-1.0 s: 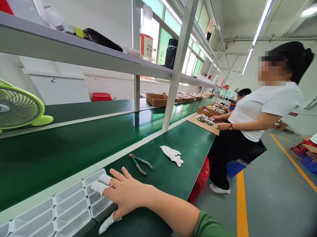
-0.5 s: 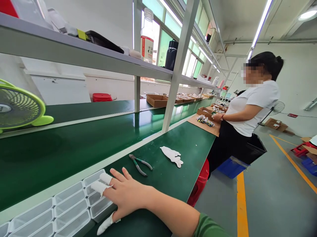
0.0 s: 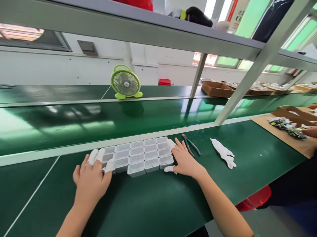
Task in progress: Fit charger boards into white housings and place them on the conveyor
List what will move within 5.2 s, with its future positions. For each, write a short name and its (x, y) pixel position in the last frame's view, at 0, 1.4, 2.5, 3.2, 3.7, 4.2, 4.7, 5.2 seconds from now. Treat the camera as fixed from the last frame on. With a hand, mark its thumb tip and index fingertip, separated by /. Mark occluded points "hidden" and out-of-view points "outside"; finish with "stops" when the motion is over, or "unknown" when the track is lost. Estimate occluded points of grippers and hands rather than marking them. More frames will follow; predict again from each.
left hand: (106, 165)/(102, 156) (97, 162)/(102, 154) (99, 162)/(105, 156) (99, 164)/(104, 154) (106, 163)/(100, 150) (129, 173)/(125, 177) (132, 173)/(134, 161) (132, 173)/(133, 160)
right hand: (166, 169)/(168, 155) (165, 157)/(167, 143) (174, 156)/(170, 157) (174, 157)/(172, 159) (170, 159)/(174, 160) (172, 158)/(176, 164) (174, 160)/(177, 164) (177, 160)/(179, 162)

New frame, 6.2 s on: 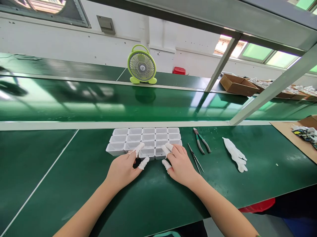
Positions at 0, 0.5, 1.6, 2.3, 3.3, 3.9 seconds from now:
left hand: (144, 158)/(141, 154) (144, 158)/(145, 145) (144, 158)/(144, 146) stops
right hand: (167, 160)/(163, 157) (168, 159)/(163, 157) (165, 168)/(160, 163) (166, 166)/(162, 162) (183, 151)/(177, 146) (177, 155)/(175, 154)

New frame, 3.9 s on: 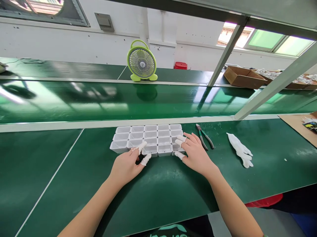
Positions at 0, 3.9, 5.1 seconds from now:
left hand: (146, 155)/(146, 145) (115, 131)/(121, 131) (116, 130)/(121, 128)
right hand: (180, 151)/(178, 150) (186, 137)/(190, 123) (184, 132)/(183, 124)

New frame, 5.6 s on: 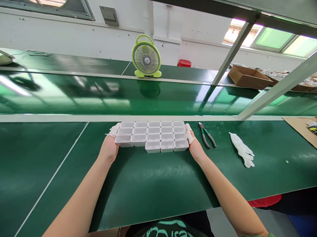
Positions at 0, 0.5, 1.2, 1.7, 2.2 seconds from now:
left hand: (123, 125)/(126, 123) (122, 125)/(125, 123) (119, 124)/(122, 126) (111, 126)/(117, 127) (115, 127)/(122, 130)

